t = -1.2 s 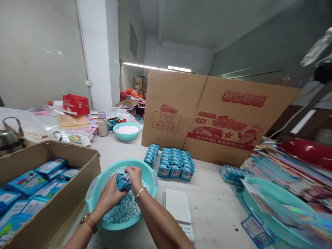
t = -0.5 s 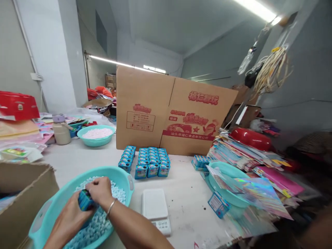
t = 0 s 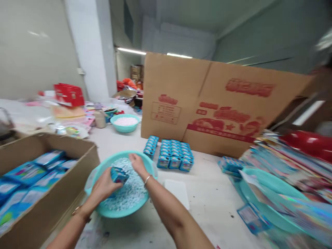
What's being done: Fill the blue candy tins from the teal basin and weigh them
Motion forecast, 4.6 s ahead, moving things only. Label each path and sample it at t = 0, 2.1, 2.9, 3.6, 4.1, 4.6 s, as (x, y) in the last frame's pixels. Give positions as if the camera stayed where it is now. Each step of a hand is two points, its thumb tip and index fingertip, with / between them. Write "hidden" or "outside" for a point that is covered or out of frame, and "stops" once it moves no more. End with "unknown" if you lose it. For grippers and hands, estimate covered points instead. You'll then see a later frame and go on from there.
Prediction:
blue candy tin: (118, 178) (115, 182) (115, 172) (118, 178) (117, 178) (118, 190)
left hand: (119, 183)/(114, 173) (110, 192)/(115, 173) (122, 179)/(113, 166) (116, 185)/(116, 168) (124, 182)/(119, 167) (123, 195)/(118, 172)
right hand: (128, 156)/(125, 156) (131, 166)/(131, 164) (115, 160)/(114, 163) (130, 156)/(127, 159) (134, 153)/(127, 158) (137, 156)/(128, 158)

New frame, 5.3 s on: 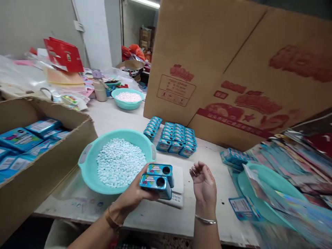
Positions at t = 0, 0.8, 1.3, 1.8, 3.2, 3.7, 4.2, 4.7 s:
blue candy tin: (160, 172) (176, 170) (176, 170) (176, 170) (180, 168) stops
blue candy tin: (155, 185) (136, 205) (131, 202) stops
handful of pale blue candies: hidden hidden hidden (127, 156) (194, 161) (224, 179) (212, 180) (213, 181)
left hand: (157, 197)/(157, 166) (142, 209)/(141, 195) (139, 202)/(134, 194) (129, 219)/(121, 200) (183, 171)/(186, 165) (157, 164)/(154, 154) (166, 169)/(170, 159) (178, 171)/(186, 170)
right hand: (204, 166)/(201, 164) (197, 166)/(191, 163) (115, 178)/(119, 169) (133, 148)/(129, 149) (200, 153)/(196, 152) (226, 176)/(225, 173) (214, 177)/(212, 175) (215, 177)/(213, 175)

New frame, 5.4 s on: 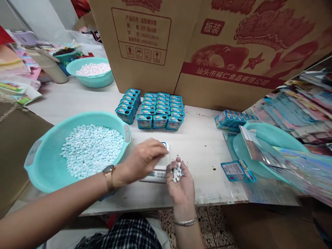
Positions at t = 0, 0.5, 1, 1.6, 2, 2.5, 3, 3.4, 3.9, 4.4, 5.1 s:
blue candy tin: (160, 149) (155, 146) (155, 146) (168, 153) (170, 151) (166, 151) (157, 149) (156, 148) (156, 148) (163, 148) (187, 149)
handful of pale blue candies: (177, 172) (193, 172) (191, 168) (179, 159) (179, 159) (177, 159) (189, 162) (193, 165) (192, 163) (197, 167) (218, 187)
left hand: (165, 155)/(171, 156) (134, 139)/(137, 133) (147, 154)/(149, 134) (161, 156)/(173, 151) (166, 153)/(173, 150) (163, 153)/(172, 148) (155, 154)/(156, 140) (133, 151)/(126, 126) (132, 155)/(130, 135) (161, 151)/(167, 146) (149, 180)/(146, 152)
right hand: (179, 161)/(179, 159) (196, 163)/(195, 161) (193, 159)/(194, 159) (184, 153)/(182, 150) (184, 152)/(182, 149) (182, 152)/(181, 149) (193, 152)/(191, 150) (196, 156)/(195, 156) (195, 154)/(195, 154) (201, 156)/(200, 157) (219, 177)/(220, 177)

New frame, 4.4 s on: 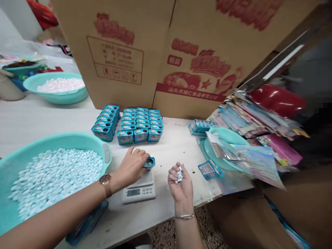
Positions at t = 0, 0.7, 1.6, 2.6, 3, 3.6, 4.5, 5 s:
blue candy tin: (147, 163) (168, 159) stops
blue candy tin: (87, 223) hidden (98, 217) (140, 167) (140, 167) (138, 167) stops
handful of pale blue candies: (179, 175) (198, 190) (175, 189) (169, 163) (164, 158) (157, 158) (172, 157) (170, 158)
left hand: (145, 166)/(150, 160) (134, 201)/(129, 171) (82, 236)/(101, 211) (116, 184)/(105, 161) (117, 186)/(112, 167) (142, 175)/(139, 154) (128, 174)/(123, 152) (107, 188)/(106, 172)
right hand: (181, 164)/(180, 165) (197, 180)/(198, 179) (175, 178)/(175, 178) (172, 152)/(171, 155) (167, 146)/(165, 148) (163, 142)/(159, 147) (177, 144)/(173, 147) (175, 146)/(171, 149)

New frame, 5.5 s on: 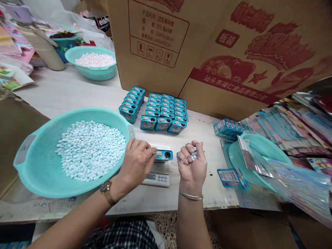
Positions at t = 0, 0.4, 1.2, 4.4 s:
blue candy tin: (162, 156) (162, 156) (184, 179) (184, 179)
handful of pale blue candies: (193, 154) (195, 164) (210, 179) hidden
left hand: (154, 154)/(157, 151) (153, 151)/(155, 152) (127, 156)/(130, 144) unknown
right hand: (201, 140)/(196, 144) (203, 151)/(199, 154) (212, 169)/(213, 170) outside/(13, 166)

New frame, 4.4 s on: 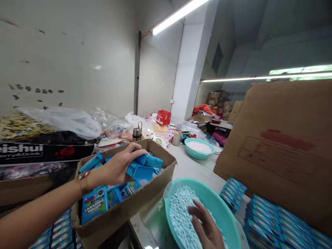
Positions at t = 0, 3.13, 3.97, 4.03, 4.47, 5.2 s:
teal basin of blue candies: (201, 218) (197, 222) (195, 236) stops
bunch of blue candy tins: (144, 167) (172, 208) (191, 232) (187, 238) (188, 236) (196, 215)
left hand: (138, 176)/(150, 154) (167, 194)/(167, 189) outside/(200, 231) outside/(201, 236) outside/(197, 235) (201, 226)/(194, 201)
right hand: (196, 215)/(194, 202) outside/(245, 242) (204, 227)/(203, 214) (203, 225)/(202, 213) (201, 215)/(201, 212) (202, 195)/(200, 197)

